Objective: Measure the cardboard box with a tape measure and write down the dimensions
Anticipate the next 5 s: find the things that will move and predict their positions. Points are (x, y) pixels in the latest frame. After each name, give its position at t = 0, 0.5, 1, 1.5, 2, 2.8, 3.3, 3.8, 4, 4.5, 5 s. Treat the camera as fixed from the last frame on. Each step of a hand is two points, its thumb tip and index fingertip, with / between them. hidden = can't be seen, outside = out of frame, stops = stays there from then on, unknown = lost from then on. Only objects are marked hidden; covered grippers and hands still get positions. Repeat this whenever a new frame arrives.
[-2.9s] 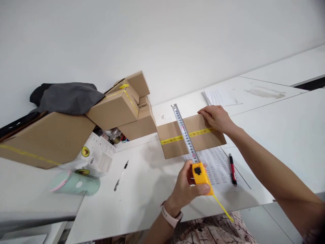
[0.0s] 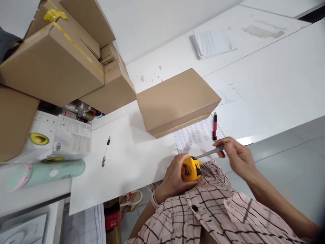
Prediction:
yellow tape measure: (191, 169) (158, 124) (155, 106) stops
red and black pen: (215, 126) (216, 123) (230, 134) (201, 149) (206, 151) (208, 152) stops
left hand: (198, 181)/(189, 154) (169, 136)/(155, 120) (176, 141)/(177, 132) (193, 166)/(196, 156) (191, 164)/(194, 156) stops
right hand: (221, 145)/(211, 149) (209, 125)/(216, 119) (232, 133)/(226, 128) (193, 146)/(190, 140) (191, 145)/(195, 146) (190, 147)/(195, 151) stops

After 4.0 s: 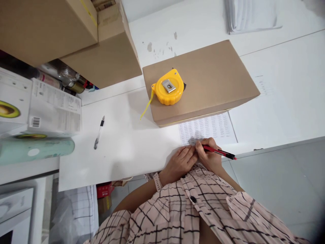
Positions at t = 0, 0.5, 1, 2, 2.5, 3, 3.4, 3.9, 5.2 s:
yellow tape measure: (169, 87) (169, 87) (169, 87) (169, 87) (169, 87) (169, 87) (169, 87) (192, 115) (126, 99)
red and black pen: (217, 151) (218, 152) (219, 151) (222, 150) (220, 150) (234, 148) (237, 124) stops
left hand: (194, 159)/(198, 152) (194, 160)/(197, 152) (194, 159)/(197, 153) (194, 160)/(197, 153) (194, 160)/(197, 153) (193, 161)/(197, 153) (192, 146)/(194, 137) (203, 121)/(183, 89) (119, 91)/(117, 88)
right hand: (197, 142)/(202, 148) (198, 142)/(202, 148) (198, 143)/(203, 148) (201, 141)/(204, 148) (200, 142)/(204, 148) (224, 134)/(225, 130) (243, 121)/(235, 110) (262, 121)/(251, 114) (235, 55)/(230, 60)

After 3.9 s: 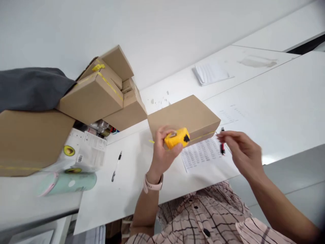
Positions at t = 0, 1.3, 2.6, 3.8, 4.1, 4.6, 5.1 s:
yellow tape measure: (177, 139) (138, 135) (131, 138) (171, 173) (200, 155) (204, 157) (159, 172)
left hand: (180, 141)/(167, 125) (135, 131)/(133, 129) (126, 135)/(127, 135) (175, 183)/(174, 158) (204, 160)/(200, 148) (206, 157)/(202, 148) (165, 175)/(154, 160)
right hand: (226, 138)/(218, 134) (198, 103)/(198, 105) (193, 104)/(199, 106) (179, 95)/(183, 100) (159, 106)/(167, 107) (160, 107)/(169, 109) (210, 102)/(199, 107)

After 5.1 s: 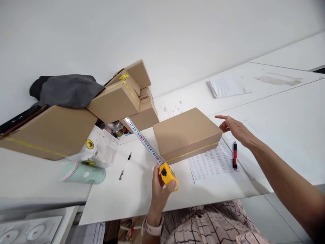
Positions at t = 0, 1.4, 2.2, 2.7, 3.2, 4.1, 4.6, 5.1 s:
yellow tape measure: (168, 176) (212, 184) (206, 162) (207, 161) (207, 167) (163, 166) (197, 200) (202, 189)
cardboard box with yellow tape: (187, 136) (188, 131) (188, 134) (188, 134) (189, 135) (195, 138) (196, 125) (196, 125)
left hand: (175, 179)/(164, 164) (229, 203)/(211, 177) (220, 174)/(205, 153) (219, 173)/(205, 153) (220, 182)/(204, 157) (167, 168)/(158, 157) (202, 223)/(200, 190) (206, 207)/(196, 173)
right hand: (224, 114)/(213, 118) (200, 109)/(186, 110) (203, 110)/(187, 112) (202, 111)/(187, 112) (203, 113)/(189, 111) (215, 146)/(213, 140) (236, 167)/(225, 157) (230, 180)/(226, 170)

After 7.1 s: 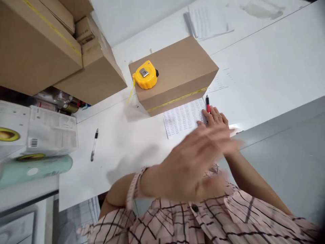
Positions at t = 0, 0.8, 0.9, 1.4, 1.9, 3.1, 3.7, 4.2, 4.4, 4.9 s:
red and black pen: (208, 106) (212, 115) (219, 113) (197, 136) (202, 140) (204, 140) (207, 138) stops
right hand: (200, 122)/(203, 110) (213, 119)/(209, 116) (218, 119)/(214, 114) (196, 129)/(191, 133) (183, 136)/(187, 135) (184, 136)/(191, 141) (185, 134)/(190, 136) (185, 136)/(192, 141) stops

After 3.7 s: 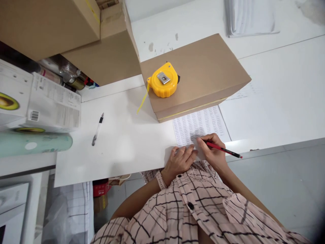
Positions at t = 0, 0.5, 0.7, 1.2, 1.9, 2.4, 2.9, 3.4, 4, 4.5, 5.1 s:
yellow tape measure: (164, 81) (164, 81) (164, 81) (164, 81) (164, 81) (164, 81) (164, 81) (164, 81) (162, 82) (189, 117) (130, 99)
red and black pen: (221, 148) (218, 148) (218, 148) (218, 148) (220, 147) (220, 148) (220, 148) (233, 147) (223, 125) stops
left hand: (192, 157)/(195, 151) (193, 158)/(195, 150) (192, 157)/(195, 150) (192, 157)/(196, 151) (192, 157)/(195, 151) (193, 156)/(195, 150) (192, 156)/(195, 151) (194, 160)/(195, 151) (179, 99)/(154, 71) (198, 123)/(180, 92) (127, 95)/(114, 84)
right hand: (197, 140)/(202, 143) (197, 141)/(203, 148) (197, 140)/(203, 147) (197, 141)/(203, 147) (198, 141)/(203, 147) (198, 140)/(204, 147) (198, 140)/(205, 147) (219, 132)/(219, 131) (236, 124)/(233, 112) (247, 103)/(213, 100) (262, 32)/(268, 27)

